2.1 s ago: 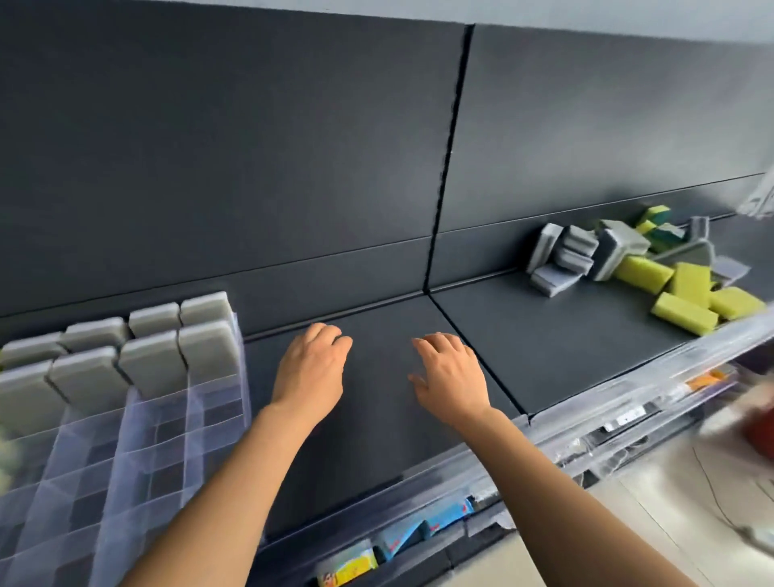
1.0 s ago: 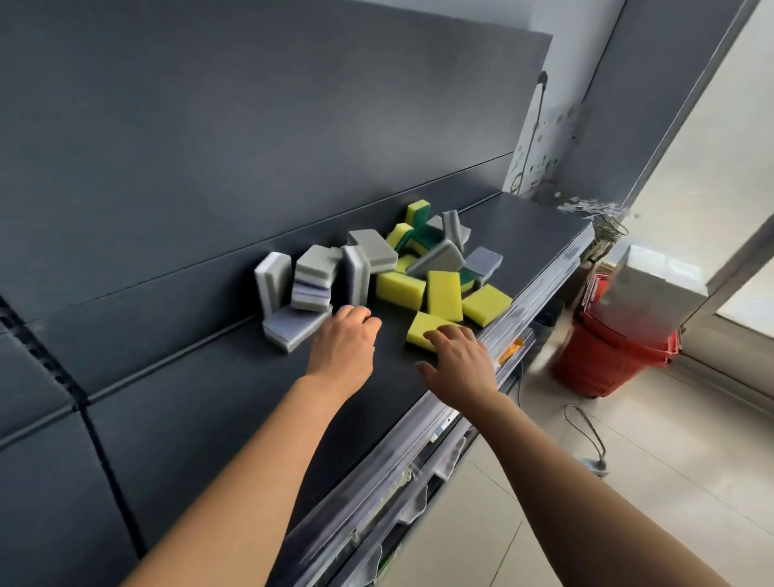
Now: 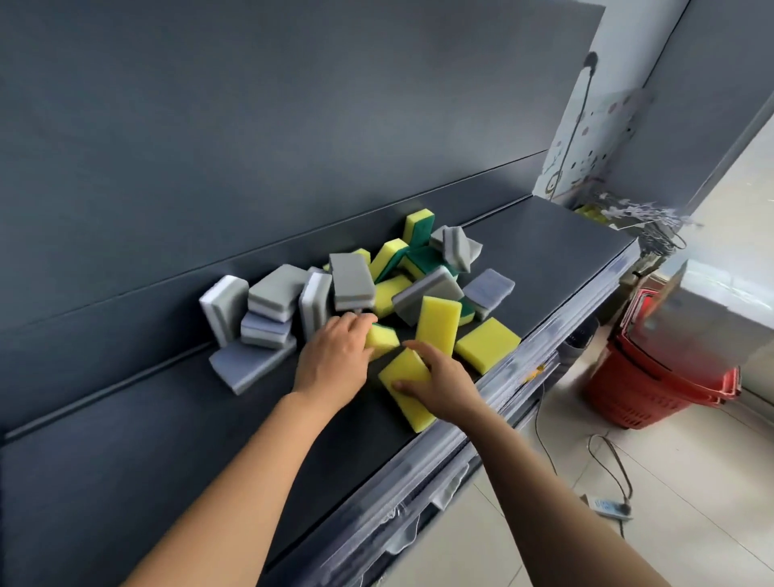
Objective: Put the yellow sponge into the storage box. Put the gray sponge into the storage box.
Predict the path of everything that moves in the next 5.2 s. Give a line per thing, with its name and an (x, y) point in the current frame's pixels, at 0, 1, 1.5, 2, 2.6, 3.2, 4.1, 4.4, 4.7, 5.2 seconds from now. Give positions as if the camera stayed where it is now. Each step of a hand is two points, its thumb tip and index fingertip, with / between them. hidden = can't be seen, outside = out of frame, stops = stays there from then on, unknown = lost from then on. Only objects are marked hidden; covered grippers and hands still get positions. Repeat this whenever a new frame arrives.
yellow sponge: (379, 340) outside hidden hidden hidden hidden hidden hidden hidden hidden
yellow sponge: (408, 387) outside hidden hidden hidden hidden hidden hidden hidden hidden
left hand: (370, 344)/(374, 316) outside unknown
right hand: (392, 381)/(403, 342) outside/(66, 574) unknown

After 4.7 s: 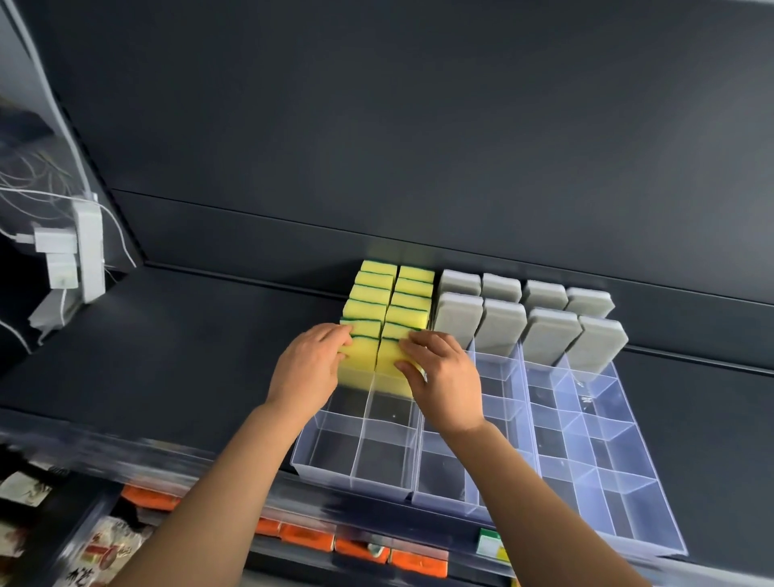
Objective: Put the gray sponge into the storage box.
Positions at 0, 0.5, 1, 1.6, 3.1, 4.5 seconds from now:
left hand: (338, 358)/(350, 343) (395, 344)/(405, 329) (591, 442)/(612, 417) outside outside outside
right hand: (400, 363)/(403, 347) (457, 389)/(473, 359) (728, 499)/(749, 454) outside outside outside

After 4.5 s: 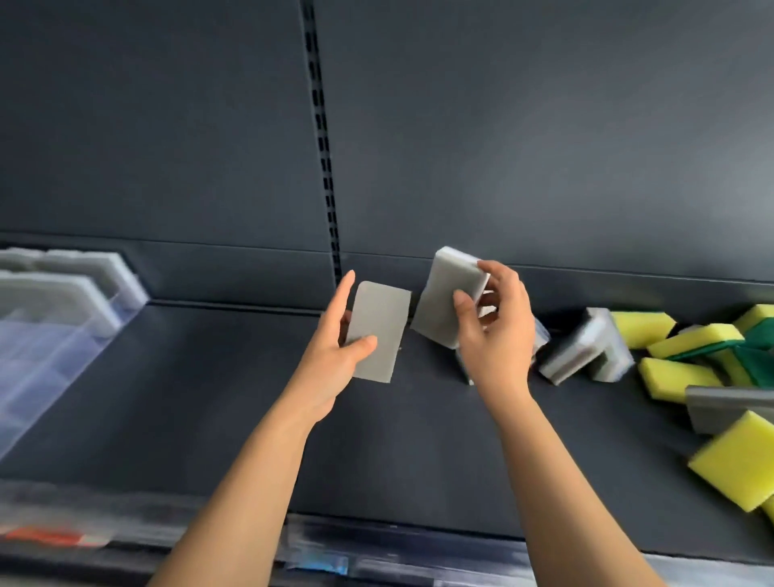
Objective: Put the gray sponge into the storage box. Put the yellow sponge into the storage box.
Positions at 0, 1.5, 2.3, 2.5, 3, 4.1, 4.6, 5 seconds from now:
gray sponge: (377, 330) outside outside outside outside outside stops
gray sponge: (449, 297) outside outside outside outside outside stops
left hand: (375, 337)/(358, 270) outside outside outside outside (41, 397)/(53, 377) (227, 447)/(246, 421) (400, 424)/(417, 397)
right hand: (460, 294)/(477, 267) outside outside outside outside (93, 424)/(129, 386) (283, 523)/(322, 480) (461, 512)/(504, 477)

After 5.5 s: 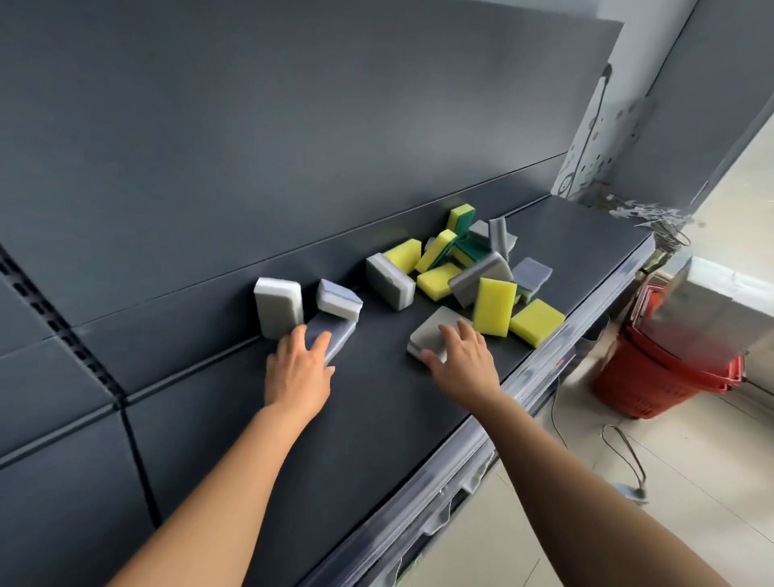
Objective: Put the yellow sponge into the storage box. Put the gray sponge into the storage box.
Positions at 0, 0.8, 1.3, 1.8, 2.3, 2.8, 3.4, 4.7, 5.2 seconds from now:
gray sponge: (339, 299) (340, 407) (246, 517) outside hidden hidden hidden hidden hidden
gray sponge: (435, 334) (402, 375) (333, 422) outside hidden hidden outside outside outside
left hand: (331, 363)/(325, 329) (317, 383)/(298, 374) (199, 519)/(172, 488) outside unknown
right hand: (424, 348)/(443, 323) (395, 375)/(417, 338) (329, 405)/(326, 372) outside unknown

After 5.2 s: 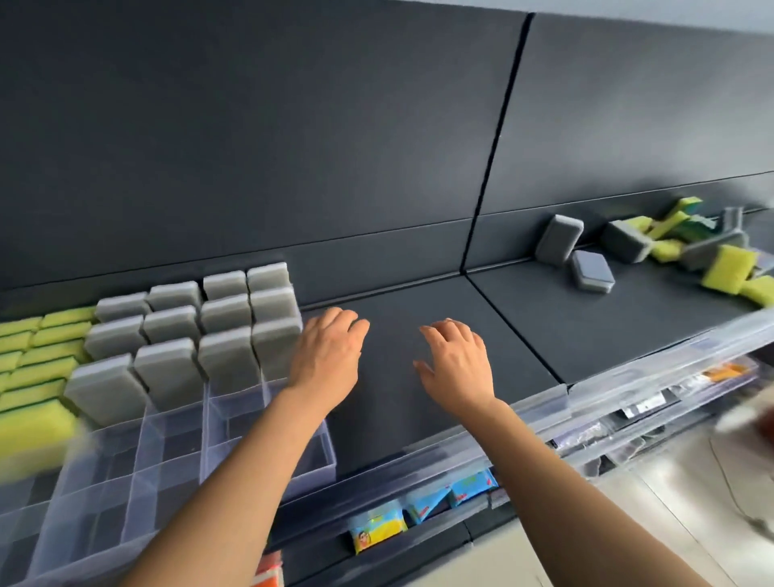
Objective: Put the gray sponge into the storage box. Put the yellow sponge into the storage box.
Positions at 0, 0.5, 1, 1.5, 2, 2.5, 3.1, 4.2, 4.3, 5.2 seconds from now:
gray sponge: (593, 271) (593, 271) (593, 271) (605, 263) (638, 255) (649, 260) (616, 280) (394, 425) (356, 421) (161, 397)
gray sponge: (559, 240) (559, 240) (559, 240) (559, 240) (550, 227) (573, 261) (569, 307) (329, 505) (288, 503) (39, 441)
left hand: (344, 365)/(356, 342) (512, 353)/(521, 333) (616, 305)/(618, 287) (623, 278)/(614, 267) (600, 230)/(605, 215) (597, 241)/(587, 228) (592, 294)/(592, 283) (310, 514)/(298, 492) (262, 512)/(248, 488) outside
right hand: (417, 359)/(423, 326) (589, 349)/(591, 321) (679, 324)/(685, 299) (660, 297)/(661, 273) (650, 257)/(659, 228) (664, 251)/(664, 230) (634, 266)/(627, 247) (404, 405)/(386, 371) (364, 401)/(347, 368) (171, 390)/(158, 357)

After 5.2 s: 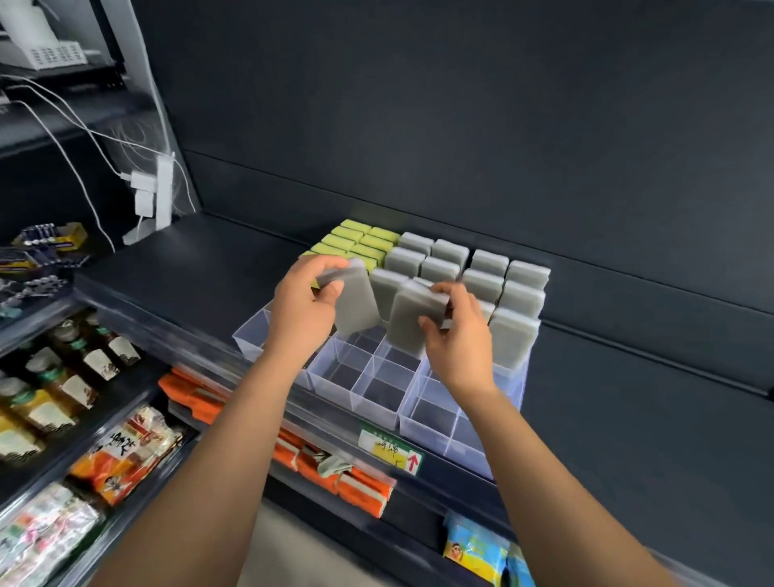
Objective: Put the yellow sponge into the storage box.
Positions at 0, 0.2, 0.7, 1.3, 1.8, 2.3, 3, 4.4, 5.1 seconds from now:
gray sponge: (416, 317) (409, 316) (401, 339) (401, 335) (399, 334) (405, 335) (405, 335) hidden hidden
gray sponge: (352, 299) (355, 299) (352, 303) (364, 308) (365, 323) (370, 320) (370, 320) hidden hidden
left hand: (335, 281)/(348, 262) (340, 279)/(358, 264) (347, 286)/(364, 274) (361, 291)/(380, 283) (357, 325)/(372, 309) (369, 329)/(380, 302) (594, 503)/(632, 482) outside outside
right hand: (425, 317)/(432, 289) (422, 318)/(424, 288) (417, 346)/(418, 321) (419, 345)/(419, 318) (419, 342)/(416, 318) (419, 355)/(431, 317) (728, 585)/outside outside outside

